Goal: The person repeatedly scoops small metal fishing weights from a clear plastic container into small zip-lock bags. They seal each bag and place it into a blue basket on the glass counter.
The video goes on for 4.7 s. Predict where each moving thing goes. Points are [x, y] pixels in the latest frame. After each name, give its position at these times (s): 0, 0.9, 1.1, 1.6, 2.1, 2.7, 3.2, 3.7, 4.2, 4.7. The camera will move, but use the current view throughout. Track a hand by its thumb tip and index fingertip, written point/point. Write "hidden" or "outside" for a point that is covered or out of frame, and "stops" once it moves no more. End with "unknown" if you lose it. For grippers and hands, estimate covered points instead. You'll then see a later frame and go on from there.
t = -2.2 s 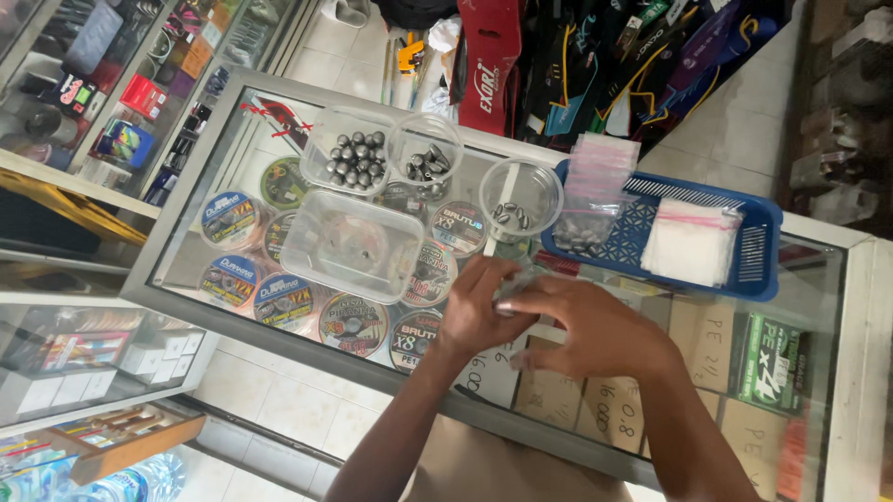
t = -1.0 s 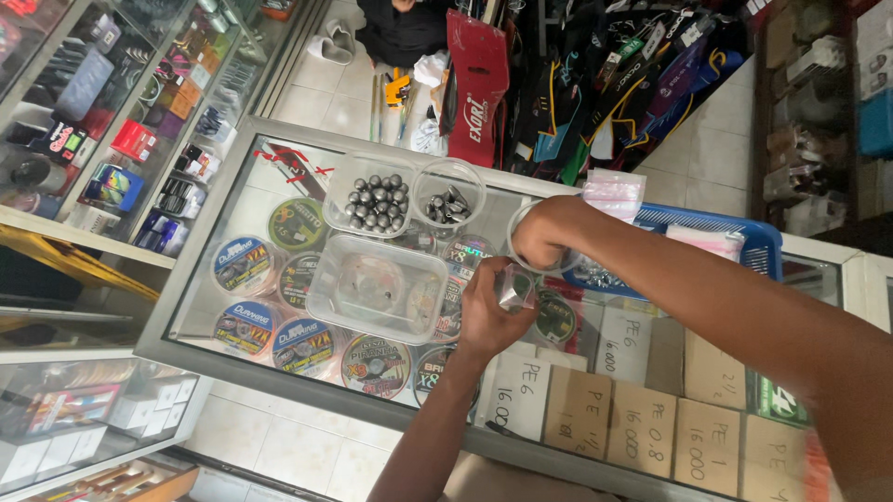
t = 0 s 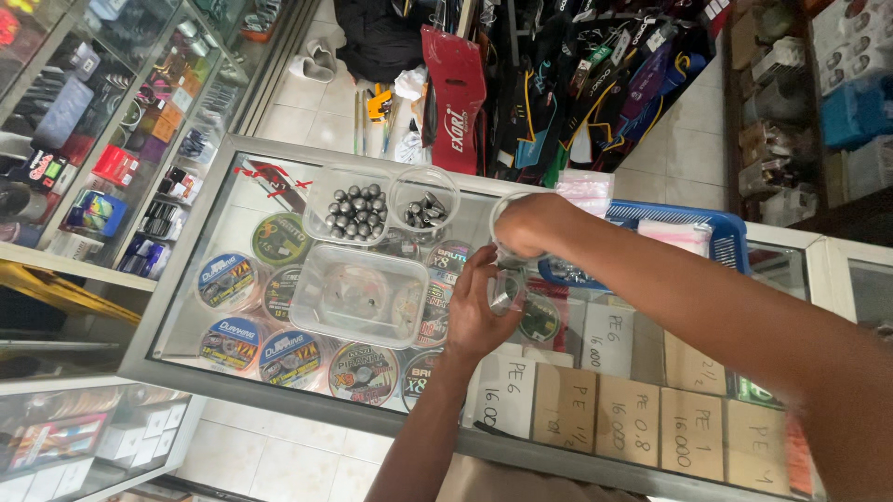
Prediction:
pinch of small metal fishing weights: hidden hidden hidden hidden hidden hidden hidden hidden [513, 234] [494, 304]
left hand: [519, 290]/[499, 274] [511, 302]/[491, 286] [511, 298]/[493, 288] [520, 300]/[493, 282] [516, 301]/[494, 282] [516, 301]/[494, 281] [516, 302]/[494, 282] [518, 300]/[495, 281] [518, 301]/[494, 283] [518, 309]/[492, 286]
right hand: [506, 247]/[515, 249] [515, 290]/[502, 289] [546, 222]/[534, 225] [514, 241]/[520, 249] [509, 239]/[517, 246] [513, 238]/[521, 242] [511, 240]/[521, 241] [530, 242]/[541, 240] [514, 249]/[516, 249] [507, 301]/[486, 282]

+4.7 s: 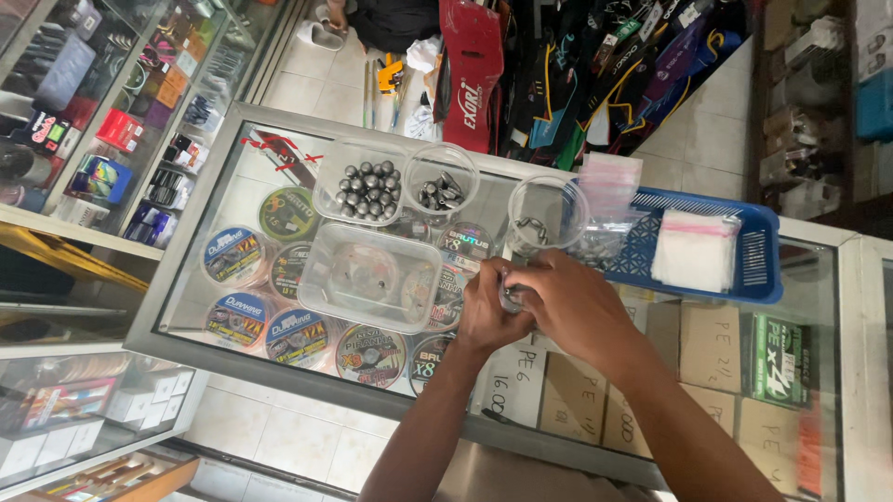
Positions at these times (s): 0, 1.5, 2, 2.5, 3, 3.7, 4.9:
right hand: [527, 291]/[505, 270] [524, 235]/[522, 232] [530, 239]/[536, 232] [547, 231]/[559, 220] [539, 235]/[543, 235] [565, 223]/[544, 218] [545, 255]/[538, 254]

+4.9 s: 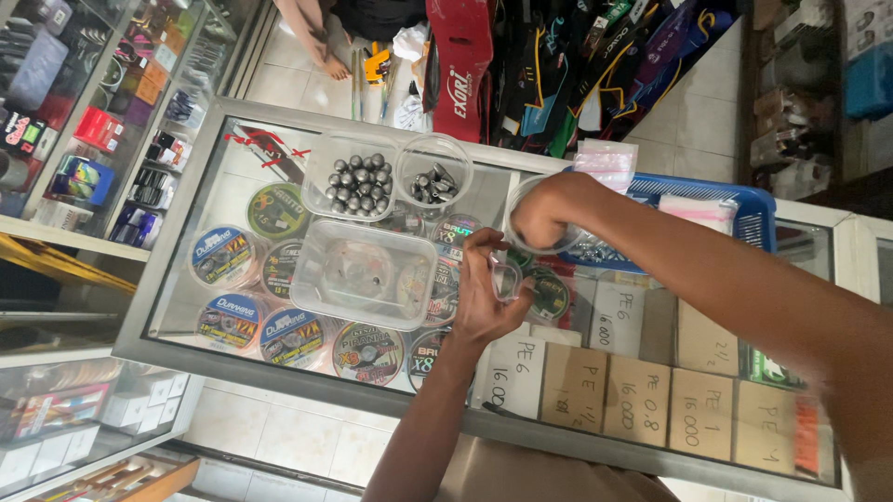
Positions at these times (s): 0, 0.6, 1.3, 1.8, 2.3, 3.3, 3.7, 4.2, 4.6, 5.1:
small clear zip-lock bag: [505, 280] [508, 278] [508, 279] [508, 278] [502, 285] [520, 263] [515, 260] [484, 266] stops
pinch of small metal fishing weights: hidden hidden hidden [537, 223] [503, 289] hidden hidden hidden hidden hidden
left hand: [527, 282]/[500, 251] [528, 283]/[503, 253] [530, 286]/[504, 256] [530, 286]/[504, 257] [519, 283]/[493, 275] [515, 306]/[515, 272] [480, 275]/[498, 273] [479, 282]/[467, 256] [509, 295]/[454, 230] [513, 287]/[478, 246]
right hand: [542, 244]/[535, 243] [534, 236]/[532, 232] [546, 234]/[549, 227] [537, 230]/[545, 228] [514, 294]/[501, 285] [557, 270]/[548, 266] [551, 266]/[537, 255] [538, 224]/[515, 227] [536, 241]/[540, 245] [528, 244]/[516, 235]

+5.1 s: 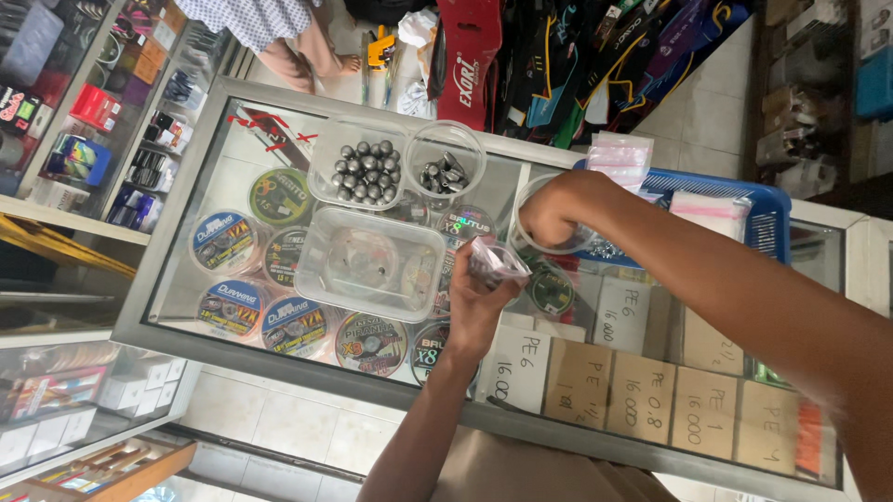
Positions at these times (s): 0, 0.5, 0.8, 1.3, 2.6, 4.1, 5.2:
small clear zip-lock bag: [497, 262] [495, 266] [492, 267] [497, 260] [527, 250] [498, 278] [506, 236]
round clear plastic cup: [554, 215] [554, 215] [554, 215] [545, 224] [581, 231] [551, 212] [551, 212]
pinch of small metal fishing weights: hidden hidden hidden hidden [560, 248] [536, 288] hidden
left hand: [524, 281]/[489, 239] [525, 287]/[485, 243] [527, 290]/[482, 243] [532, 273]/[500, 249] [560, 259]/[526, 220] [532, 279]/[495, 237] [493, 270]/[470, 228]
right hand: [538, 237]/[526, 228] [541, 242]/[535, 239] [529, 242]/[528, 242] [536, 254]/[543, 257] [574, 247]/[567, 262] [551, 287]/[520, 273] [540, 233]/[536, 232]

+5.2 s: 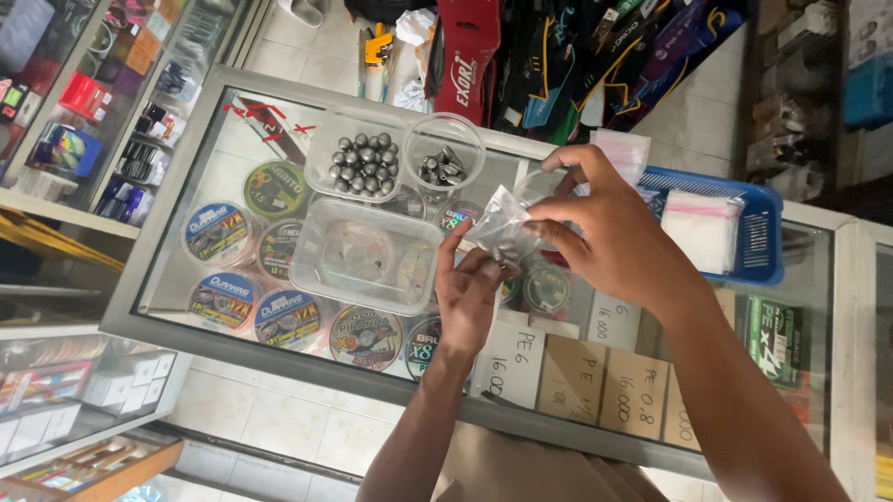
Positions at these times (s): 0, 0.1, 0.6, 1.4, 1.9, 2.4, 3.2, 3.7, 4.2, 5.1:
small clear zip-lock bag: [504, 230] [505, 229] [489, 228] [511, 233] [572, 287] [624, 279] [632, 250] [616, 262] [611, 266] [625, 264]
left hand: [490, 265]/[467, 223] [492, 267]/[471, 227] [483, 255]/[455, 220] [519, 273]/[500, 238] [583, 330]/[579, 307] [645, 324]/[639, 292] [666, 277]/[662, 254] [658, 274]/[653, 266] stops
right hand: [538, 226]/[534, 226] [540, 221]/[535, 219] [510, 211]/[512, 213] [538, 209]/[547, 214] [616, 285]/[606, 279] [670, 289]/[695, 228] [692, 242]/[719, 213] [677, 246]/[702, 211] [672, 247]/[697, 224] [667, 247]/[709, 197]

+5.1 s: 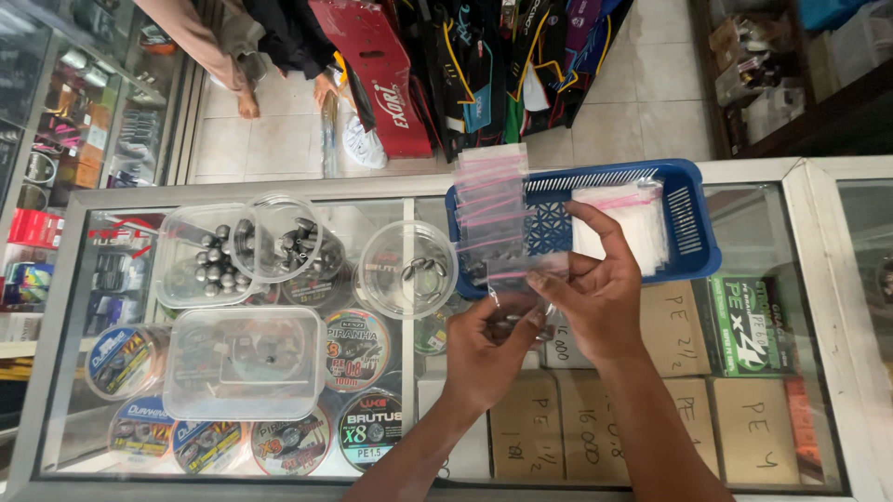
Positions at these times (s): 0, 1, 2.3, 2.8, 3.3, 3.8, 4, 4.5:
small clear zip-lock bag: [523, 294] [539, 306] [491, 272] [496, 248] stops
small clear zip-lock bag: hidden hidden [610, 226] [610, 226] [621, 232] [628, 224] [598, 289] [463, 350]
left hand: [541, 314]/[539, 303] [552, 327]/[552, 320] [512, 317]/[502, 299] [518, 315]/[491, 266] [573, 315]/[567, 288] [560, 304]/[557, 284] [552, 337]/[521, 266] [458, 336]/[448, 314]
right hand: [535, 280]/[570, 208] [518, 299]/[559, 217] [499, 261]/[482, 253] [568, 227]/[575, 206] [612, 254]/[633, 215] [643, 227]/[635, 202] [618, 272]/[598, 247] [494, 339]/[491, 299]

